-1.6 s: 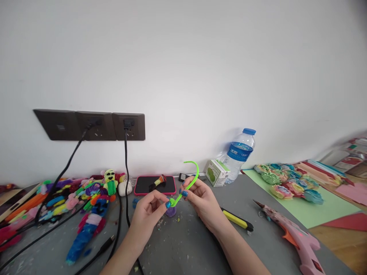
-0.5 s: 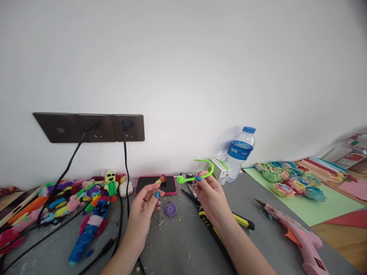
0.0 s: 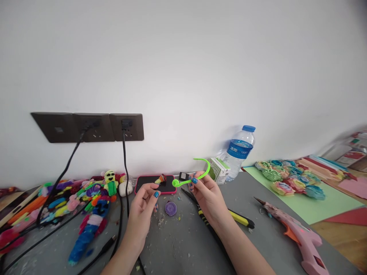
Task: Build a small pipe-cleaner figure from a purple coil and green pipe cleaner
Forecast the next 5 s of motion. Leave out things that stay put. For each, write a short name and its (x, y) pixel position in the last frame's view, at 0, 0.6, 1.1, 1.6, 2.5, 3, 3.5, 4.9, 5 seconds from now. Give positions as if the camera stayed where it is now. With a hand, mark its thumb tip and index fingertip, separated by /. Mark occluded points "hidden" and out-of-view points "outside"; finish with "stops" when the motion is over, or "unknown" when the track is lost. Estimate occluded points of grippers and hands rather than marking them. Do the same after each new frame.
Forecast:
green pipe cleaner: (202, 176) (200, 176) (201, 177) (200, 177) (200, 178) (198, 178) (195, 196) (198, 202) (198, 202)
left hand: (158, 190)/(157, 189) (163, 194)/(159, 196) (155, 190)/(156, 193) (159, 191)/(158, 188) (157, 190)/(158, 194) (160, 194)/(158, 196) (165, 198)/(156, 209) (171, 205)/(153, 211) (172, 205)/(153, 211)
right hand: (194, 177)/(195, 179) (191, 179)/(193, 180) (191, 179)/(193, 180) (191, 179)/(193, 180) (191, 180)/(193, 180) (188, 182)/(188, 182) (174, 199)/(169, 198) (174, 207)/(174, 211) (174, 206)/(174, 211)

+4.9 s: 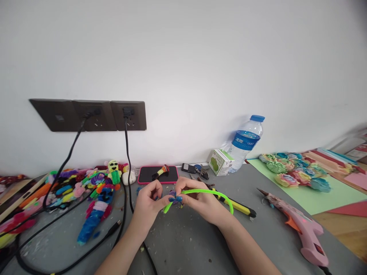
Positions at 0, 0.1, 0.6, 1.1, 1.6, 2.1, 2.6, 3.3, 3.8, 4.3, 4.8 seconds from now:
green pipe cleaner: (202, 191) (202, 191) (206, 184) (203, 183) (202, 186) (206, 174) (201, 174) (198, 176) (194, 175) (191, 179) (189, 182)
left hand: (174, 194)/(156, 199) (175, 194)/(156, 199) (168, 186)/(154, 196) (163, 183)/(166, 182) (165, 186)/(166, 189) (154, 179)/(154, 174) (162, 181)/(164, 184) (167, 184)/(166, 189) (177, 193)/(176, 202) (182, 203)/(181, 210) (182, 205)/(179, 211)
right hand: (177, 195)/(177, 199) (177, 194)/(177, 199) (185, 186)/(186, 191) (182, 185)/(180, 188) (178, 188)/(173, 191) (192, 173)/(191, 173) (191, 176)/(191, 177) (187, 180)/(186, 176) (187, 182)/(189, 175) (184, 190)/(185, 184) (181, 193)/(182, 188)

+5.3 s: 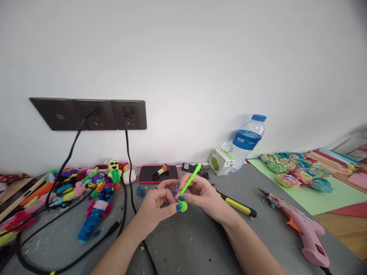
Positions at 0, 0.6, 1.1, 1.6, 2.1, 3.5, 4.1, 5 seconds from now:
green pipe cleaner: (189, 182) (196, 175) (195, 178) (197, 178) (199, 178) (220, 179) (206, 163) (208, 177)
left hand: (180, 204)/(173, 210) (171, 186)/(169, 192) (173, 189)/(172, 191) (172, 189)/(173, 190) (172, 189)/(178, 192) (164, 184)/(164, 195) (164, 184)/(170, 187) (171, 188)/(173, 192)
right hand: (180, 194)/(180, 192) (189, 179)/(190, 178) (182, 183)/(184, 183) (181, 182)/(183, 183) (182, 181)/(184, 183) (185, 174)/(188, 179) (185, 176)/(190, 178) (178, 185)/(184, 187)

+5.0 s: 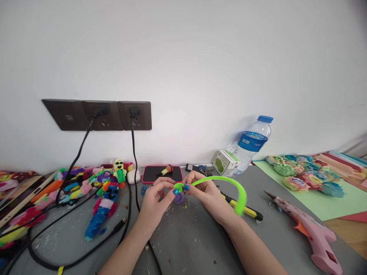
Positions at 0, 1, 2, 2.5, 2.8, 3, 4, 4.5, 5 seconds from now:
green pipe cleaner: (213, 178) (209, 192) (210, 192) (212, 194) (214, 202) (213, 205) (211, 195) (210, 196) (218, 191)
left hand: (176, 189)/(178, 193) (174, 185)/(173, 194) (175, 185)/(175, 195) (175, 185)/(173, 197) (175, 186)/(171, 197) (175, 185)/(170, 197) (173, 185)/(171, 195) (173, 183)/(170, 194) (177, 188)/(177, 192)
right hand: (183, 186)/(189, 187) (180, 192)/(183, 190) (181, 190)/(183, 190) (182, 187)/(182, 187) (185, 184)/(180, 185) (184, 185)/(179, 186) (180, 189)/(178, 187) (180, 190)/(176, 189) (184, 183)/(182, 182)

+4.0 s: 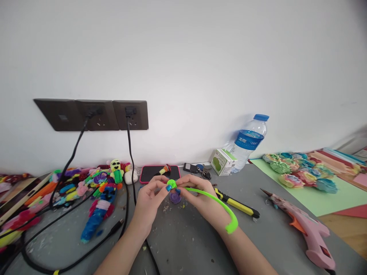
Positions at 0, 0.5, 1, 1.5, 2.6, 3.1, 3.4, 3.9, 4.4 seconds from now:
green pipe cleaner: (208, 194) (207, 195) (215, 189) (218, 192) (193, 158) (192, 165) (186, 156) (182, 160) (179, 158)
left hand: (170, 185)/(169, 195) (170, 183)/(167, 194) (174, 187)/(175, 191) (173, 187)/(172, 181) (177, 193)/(176, 186) (176, 197)/(174, 190) (177, 198)/(179, 187) (176, 199)/(176, 192) (174, 198)/(174, 188)
right hand: (177, 188)/(175, 186) (177, 190)/(173, 189) (181, 182)/(179, 181) (181, 182)/(180, 185) (182, 181)/(183, 187) (185, 176)/(184, 183) (186, 175)/(186, 184) (187, 173)/(184, 175) (305, 237)/(338, 266)

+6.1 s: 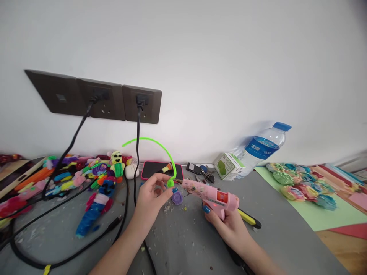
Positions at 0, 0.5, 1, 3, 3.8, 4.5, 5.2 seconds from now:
green pipe cleaner: (161, 145) (161, 146) (163, 145) (190, 160) (203, 185) (201, 170) (198, 173)
pink hot glue gun: (213, 196) (217, 193) (219, 193) (308, 234) stops
left hand: (173, 187)/(170, 181) (173, 188)/(171, 182) (174, 189)/(172, 183) (178, 198)/(179, 194) (176, 198)/(179, 195) (174, 187)/(173, 185) (173, 187)/(171, 185)

